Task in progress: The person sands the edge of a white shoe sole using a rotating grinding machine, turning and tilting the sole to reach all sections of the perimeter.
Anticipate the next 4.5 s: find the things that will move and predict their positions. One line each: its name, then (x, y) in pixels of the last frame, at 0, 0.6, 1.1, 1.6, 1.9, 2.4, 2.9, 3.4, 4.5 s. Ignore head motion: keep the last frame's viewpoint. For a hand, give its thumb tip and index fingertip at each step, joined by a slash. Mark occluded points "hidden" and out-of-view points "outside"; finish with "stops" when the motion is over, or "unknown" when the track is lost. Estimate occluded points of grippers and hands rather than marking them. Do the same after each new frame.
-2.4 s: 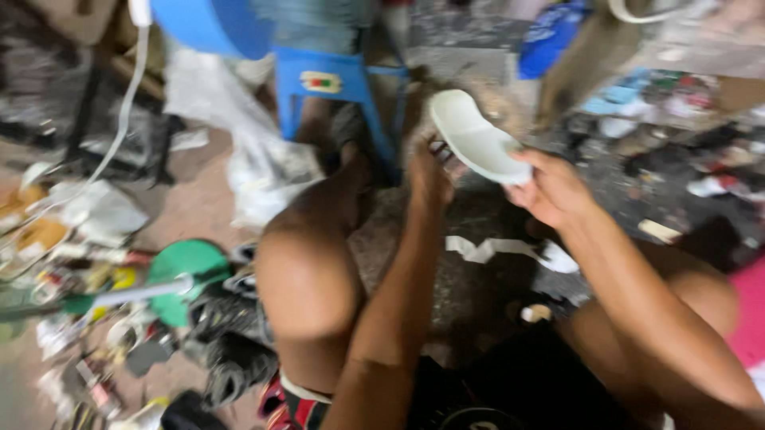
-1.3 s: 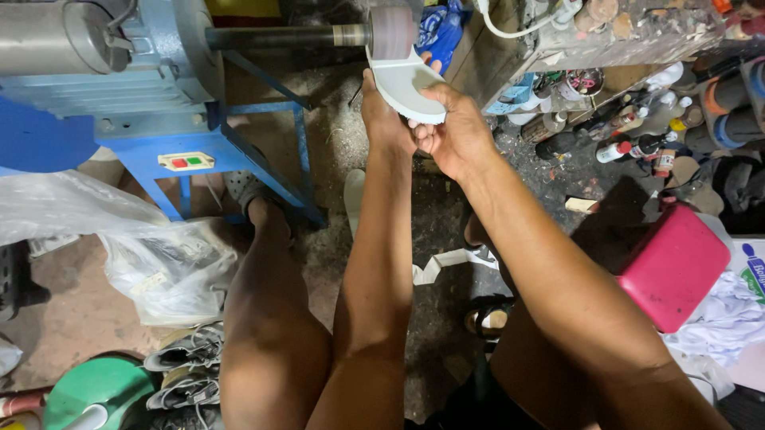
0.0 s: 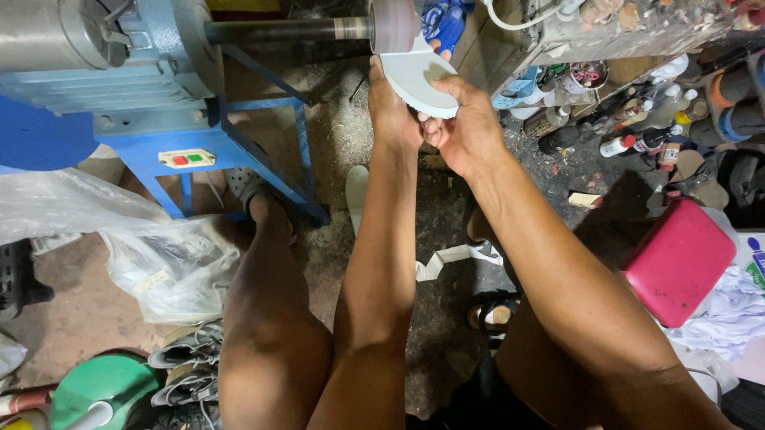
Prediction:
white shoe sole: (410, 66) (414, 78) (412, 96) (384, 76) (379, 69) (384, 74) (389, 92) (394, 103) (386, 68)
left hand: (369, 55)/(435, 43) (373, 74)/(420, 50) (370, 93)/(418, 71) (339, 62)/(376, 51) (334, 53)/(377, 47) (341, 60)/(375, 52) (346, 81)/(383, 79) (352, 95)/(392, 76) (343, 52)/(396, 48)
right hand: (438, 80)/(430, 85) (443, 99)/(433, 105) (449, 126)/(443, 132) (408, 94)/(405, 103) (405, 84)/(399, 96) (410, 91)/(402, 100) (418, 118)/(408, 123) (425, 127)/(413, 135) (416, 77)/(408, 87)

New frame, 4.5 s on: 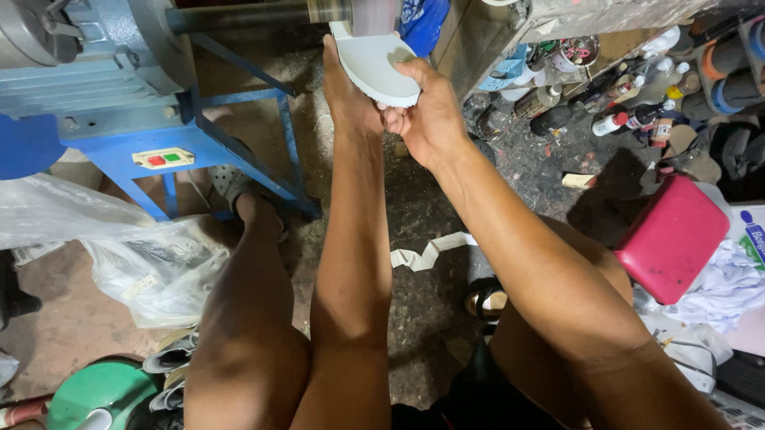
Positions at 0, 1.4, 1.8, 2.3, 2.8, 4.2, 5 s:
white shoe sole: (371, 54) (379, 90) (377, 80) (355, 55) (356, 57) (371, 113) (436, 98)
left hand: (324, 39)/(380, 32) (334, 81)/(372, 67) (332, 66)/(366, 53) (309, 46)/(342, 33) (309, 44)/(345, 33) (326, 105)/(361, 92) (337, 114)/(344, 92)
right hand: (402, 62)/(394, 73) (417, 118)/(406, 126) (412, 100)/(406, 112) (387, 74)/(381, 84) (386, 72)/(381, 83) (415, 152)/(405, 157) (566, 64)/(493, 82)

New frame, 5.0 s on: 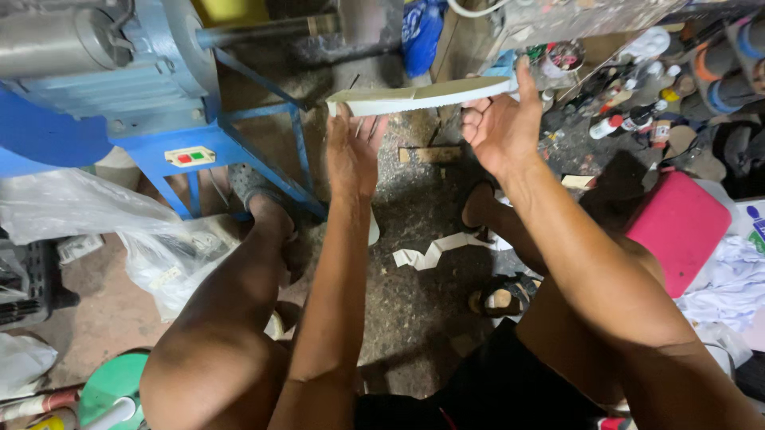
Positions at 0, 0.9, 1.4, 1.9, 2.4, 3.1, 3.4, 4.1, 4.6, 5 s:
white shoe sole: (421, 96) (421, 106) (383, 132) (364, 83) (361, 69) (359, 69) (359, 66) (361, 66) (365, 83) (362, 74)
left hand: (337, 111)/(344, 95) (310, 134)/(332, 105) (289, 81)/(332, 63) (322, 78)/(347, 52) (323, 74)/(353, 51) (322, 71)/(351, 49) (324, 71)/(355, 49) (326, 69)/(357, 48) (337, 87)/(362, 71) (327, 81)/(358, 61)
right hand: (525, 60)/(468, 80) (531, 81)/(479, 74) (437, 147)/(418, 150) (398, 89)/(389, 98) (382, 78)/(381, 86) (380, 71)/(375, 75) (384, 70)/(378, 73) (387, 70)/(382, 75) (394, 98)/(388, 102) (385, 85)/(378, 81)

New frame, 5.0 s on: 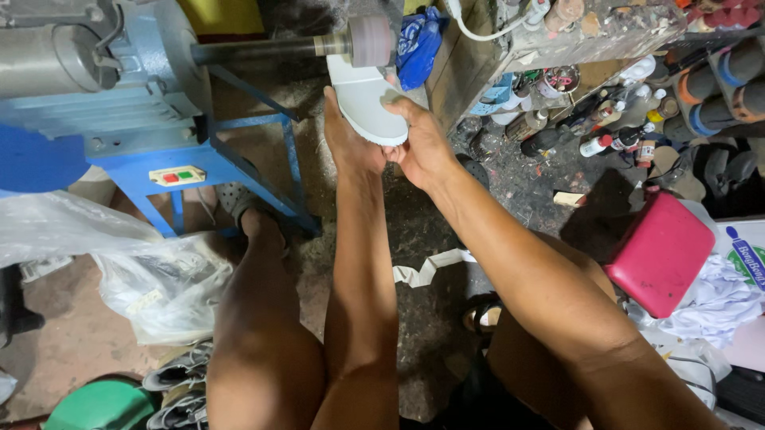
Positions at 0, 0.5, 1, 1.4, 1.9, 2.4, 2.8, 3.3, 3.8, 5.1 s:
white shoe sole: (363, 88) (360, 81) (360, 77) (361, 91) (365, 108) (373, 86) (372, 76) (373, 78) (377, 92) (389, 75)
left hand: (325, 95)/(359, 73) (320, 83)/(355, 63) (321, 80)/(356, 61) (322, 94)/(357, 73) (328, 111)/(367, 90) (335, 88)/(377, 70) (334, 76)/(376, 58) (336, 81)/(375, 63) (339, 96)/(381, 74) (351, 72)/(393, 59)
right hand: (389, 101)/(381, 96) (389, 89)/(382, 91) (388, 85)/(380, 85) (388, 102)/(379, 102) (395, 125)/(383, 123) (401, 96)/(390, 104) (400, 85)/(392, 93) (401, 87)/(394, 94) (406, 104)/(399, 112) (412, 84)/(404, 83)

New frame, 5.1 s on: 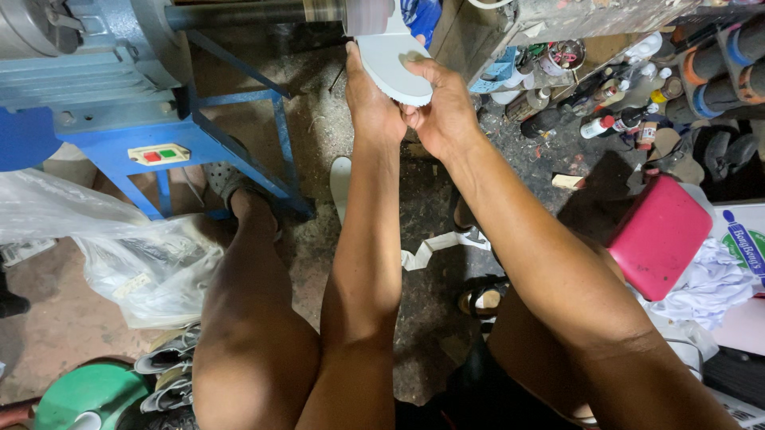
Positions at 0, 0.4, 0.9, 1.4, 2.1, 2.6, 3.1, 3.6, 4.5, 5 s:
white shoe sole: (387, 50) (391, 56) (394, 80) (387, 54) (388, 58) (389, 72) (392, 93) (380, 86) (355, 53) (357, 61)
left hand: (347, 46)/(391, 33) (349, 57)/(402, 45) (356, 81)/(395, 56) (347, 43)/(385, 23) (346, 41)/(381, 24) (345, 60)/(384, 37) (350, 82)/(393, 60) (339, 79)/(376, 59) (312, 47)/(345, 30) (313, 58)/(352, 42)
right hand: (412, 61)/(403, 59) (416, 75)/(406, 72) (423, 97)/(414, 98) (413, 66)/(407, 72) (413, 68)/(409, 71) (415, 92)/(406, 85) (423, 122)/(414, 96) (409, 108)/(406, 114) (385, 62)/(382, 70) (383, 73)/(377, 75)

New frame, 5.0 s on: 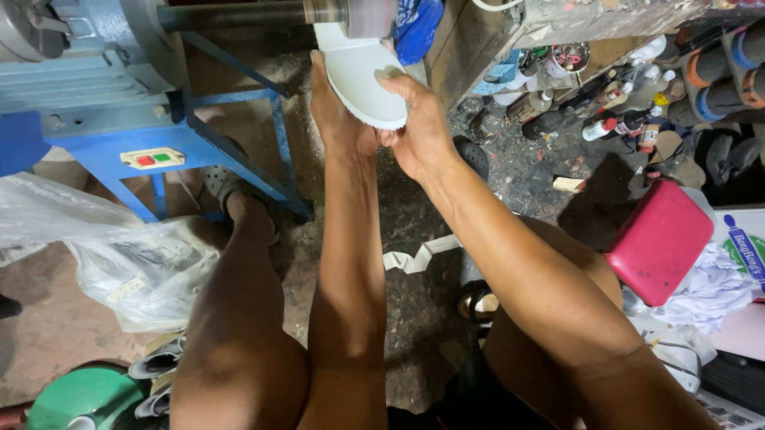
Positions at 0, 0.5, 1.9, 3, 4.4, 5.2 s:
white shoe sole: (357, 64) (363, 91) (370, 56) (387, 78) (393, 64) (392, 114)
left hand: (312, 60)/(352, 43) (320, 90)/(363, 71) (325, 46)/(364, 29) (344, 72)/(394, 58) (348, 50)/(385, 28) (341, 92)/(377, 71)
right hand: (385, 78)/(379, 79) (394, 113)/(387, 119) (407, 59)/(404, 70) (424, 95)/(414, 94) (428, 78)/(418, 84) (430, 132)/(419, 124)

